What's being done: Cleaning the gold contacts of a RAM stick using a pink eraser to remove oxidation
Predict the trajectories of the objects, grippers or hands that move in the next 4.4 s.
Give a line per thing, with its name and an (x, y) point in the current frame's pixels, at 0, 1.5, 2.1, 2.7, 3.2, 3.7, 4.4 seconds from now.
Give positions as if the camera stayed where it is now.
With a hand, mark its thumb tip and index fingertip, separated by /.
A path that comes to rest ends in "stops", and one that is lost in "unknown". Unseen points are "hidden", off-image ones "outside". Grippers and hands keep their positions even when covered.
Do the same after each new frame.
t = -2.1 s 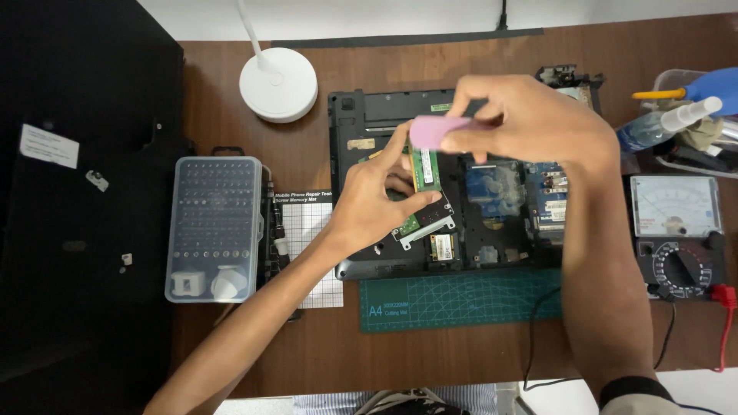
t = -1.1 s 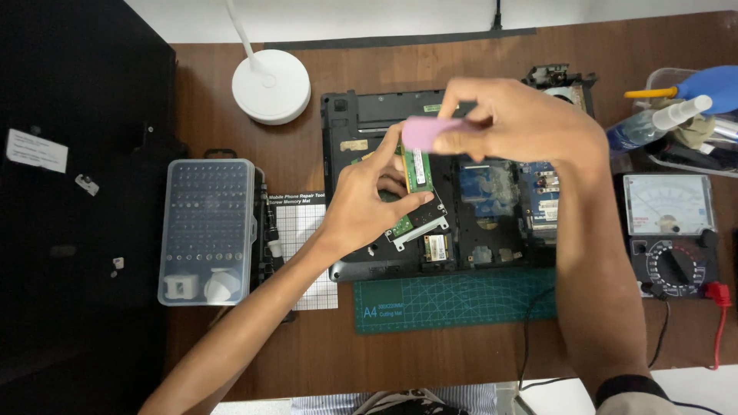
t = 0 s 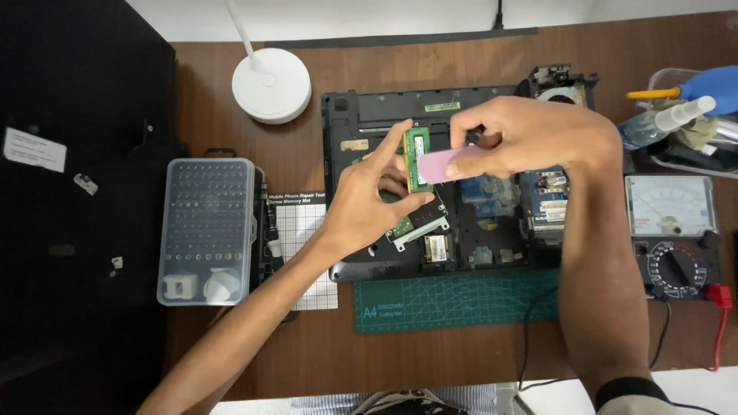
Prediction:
pink eraser-like cleaning tool: (450, 164) (444, 159) (439, 135) (435, 142) (438, 147) (442, 155) (443, 141)
left hand: (430, 199)/(410, 119) (401, 180)/(406, 110) (409, 179)/(402, 112) (422, 189)/(405, 115) stops
right hand: (453, 172)/(468, 177) (441, 168)/(468, 164) (441, 144)/(443, 137) (435, 156)/(448, 156) (436, 157)/(482, 164) (439, 165)/(499, 172) (437, 149)/(484, 168)

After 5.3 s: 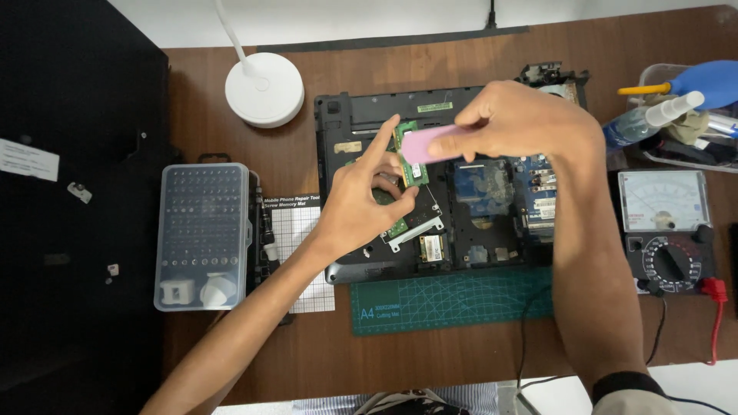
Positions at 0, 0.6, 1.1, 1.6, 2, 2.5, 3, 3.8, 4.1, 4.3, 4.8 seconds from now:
pink eraser-like cleaning tool: (434, 143) (433, 150) (433, 139) (440, 159) (436, 144) (438, 152) (432, 118) (436, 142) (440, 159) (438, 156) (438, 164)
right hand: (421, 154)/(477, 168) (433, 159)/(472, 176) (438, 143)/(467, 167) (437, 167)/(479, 185) (443, 151)/(468, 167) (432, 162)/(483, 176) (429, 128)/(460, 144) (429, 146)/(467, 170) (434, 172)/(464, 177) (436, 170)/(464, 176) (444, 172)/(461, 177)

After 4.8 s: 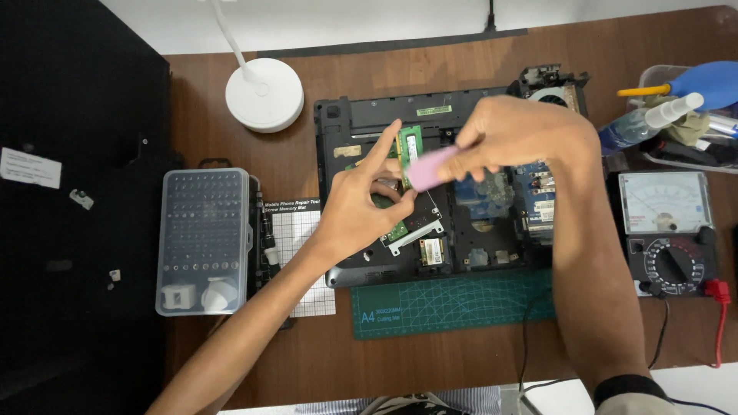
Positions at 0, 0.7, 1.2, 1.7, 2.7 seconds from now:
pink eraser-like cleaning tool: (437, 167) (433, 165) (438, 161) (432, 137) (434, 138)
right hand: (443, 176)/(461, 180) (431, 176)/(455, 183) (430, 172)/(452, 175) (432, 149)/(454, 165) (437, 144)/(461, 170)

